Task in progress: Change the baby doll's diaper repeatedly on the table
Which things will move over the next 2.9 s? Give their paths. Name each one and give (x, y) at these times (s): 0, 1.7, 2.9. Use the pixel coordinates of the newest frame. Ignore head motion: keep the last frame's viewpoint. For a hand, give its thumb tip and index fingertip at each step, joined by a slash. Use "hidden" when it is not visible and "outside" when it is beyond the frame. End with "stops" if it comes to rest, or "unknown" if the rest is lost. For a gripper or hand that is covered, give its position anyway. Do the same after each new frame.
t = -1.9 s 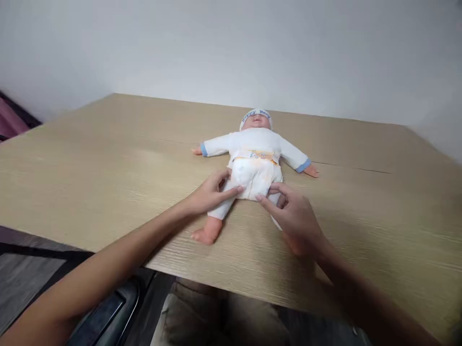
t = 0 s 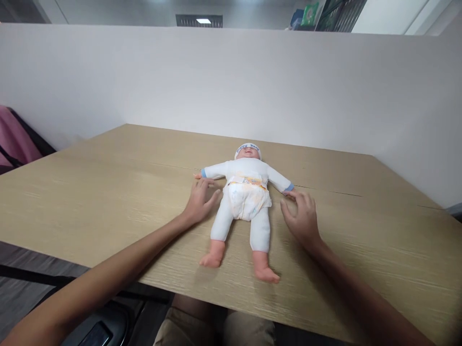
baby doll in white outfit: (247, 183) outside outside
white diaper with orange band: (247, 198) outside outside
left hand: (219, 190)/(218, 186) outside outside
right hand: (283, 199)/(283, 193) outside/(295, 340) outside

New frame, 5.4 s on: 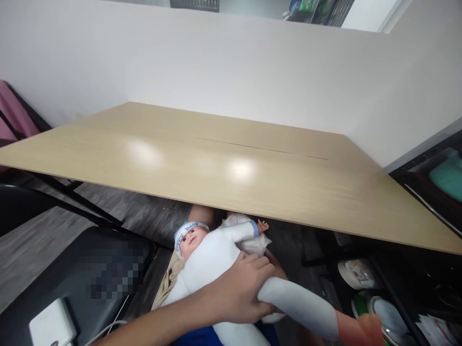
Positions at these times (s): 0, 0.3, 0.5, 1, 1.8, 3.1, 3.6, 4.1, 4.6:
baby doll in white outfit: (224, 275) (222, 275) (222, 276) (222, 278) (222, 278) (217, 282) (235, 301) (256, 246) (249, 221)
left hand: (280, 312)/(279, 284) (274, 318)/(271, 292) (275, 319)/(272, 292) (274, 320)/(272, 292) (275, 326)/(271, 292) (214, 343)/(222, 332) (197, 287)/(191, 251) (217, 216)/(222, 196) (214, 191)/(208, 185)

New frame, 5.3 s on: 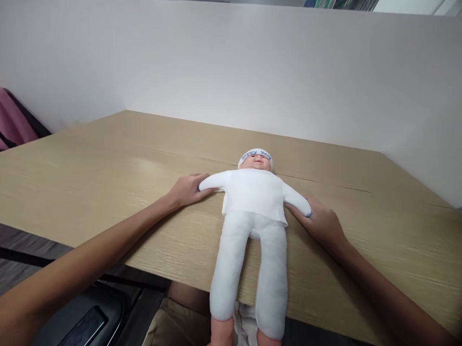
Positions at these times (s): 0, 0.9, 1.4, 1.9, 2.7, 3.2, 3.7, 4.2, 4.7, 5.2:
baby doll in white outfit: (254, 207) (254, 164) stops
white diaper with orange band: (245, 325) (245, 325) (245, 325) (245, 325) (245, 325) outside outside hidden outside outside
left hand: (214, 188)/(209, 185) (222, 157)/(214, 150) (218, 158)/(212, 153) (214, 158)/(215, 149) (212, 163)/(215, 151) (229, 343)/outside outside outside outside/(241, 328) outside/(237, 339)
right hand: (289, 204)/(297, 205) (281, 167)/(289, 164) (284, 168)/(289, 159) (289, 171)/(295, 158) (293, 171)/(298, 158) outside/(288, 342) outside outside outside (235, 340)/(237, 290)

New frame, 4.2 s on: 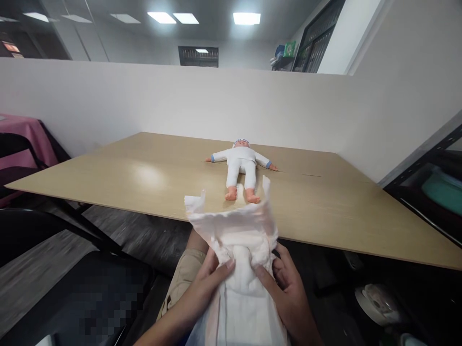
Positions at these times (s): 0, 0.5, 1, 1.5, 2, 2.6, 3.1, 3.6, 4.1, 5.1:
baby doll in white outfit: (242, 159) (242, 159) (242, 159) (242, 159) (241, 159) (239, 149) (248, 145) (235, 149) (239, 155) (239, 162)
white diaper with orange band: (242, 274) (239, 264) (241, 261) (238, 243) (235, 229) (237, 215) (236, 197) (236, 181) (237, 177) (236, 176)
left hand: (233, 258)/(230, 232) (233, 245)/(236, 241) (240, 259)/(234, 244) (216, 199)/(224, 186) (238, 195)/(252, 196) (254, 161)/(260, 156) (251, 148)/(255, 143) (249, 161)/(252, 156) (225, 177)/(229, 175) (224, 181)/(227, 180)
right hand: (256, 262)/(260, 240) (251, 257)/(254, 251) (232, 230)/(232, 215) (228, 219)/(228, 205) (228, 222)/(227, 205) (226, 198)/(228, 186) unknown

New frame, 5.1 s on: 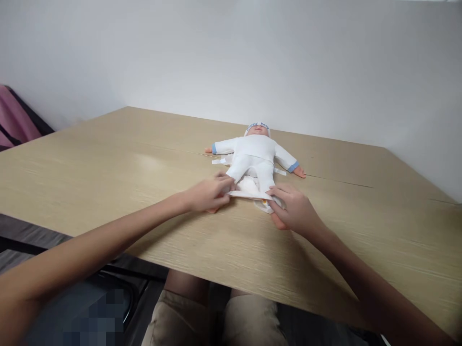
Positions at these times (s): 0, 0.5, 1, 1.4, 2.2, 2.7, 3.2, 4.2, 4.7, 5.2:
white diaper with orange band: (249, 188) (255, 160) (253, 181) (253, 182) (254, 192) (253, 192) (250, 191) (245, 187) stops
left hand: (229, 196)/(234, 193) (246, 139)/(241, 140) (243, 158)/(240, 165) (244, 150)/(242, 150) (279, 186)/(278, 171) (275, 186)/(276, 172) (275, 180)/(279, 159) unknown

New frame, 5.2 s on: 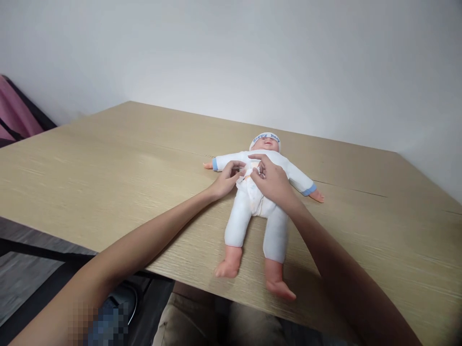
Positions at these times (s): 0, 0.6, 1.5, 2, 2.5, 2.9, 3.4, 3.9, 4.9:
left hand: (247, 169)/(244, 165) (258, 212)/(256, 212) (255, 204)/(249, 206) (253, 201)/(248, 202) (253, 199)/(238, 188) (255, 200)/(246, 194) (254, 193)/(255, 192) (254, 193)/(252, 195) (237, 165)/(235, 154)
right hand: (255, 170)/(248, 158) (272, 209)/(267, 199) (265, 218)/(264, 209) (263, 215)/(267, 206) (274, 204)/(283, 201) (273, 206)/(274, 207) (272, 205)/(272, 209) (274, 204)/(275, 205) (286, 170)/(289, 169)

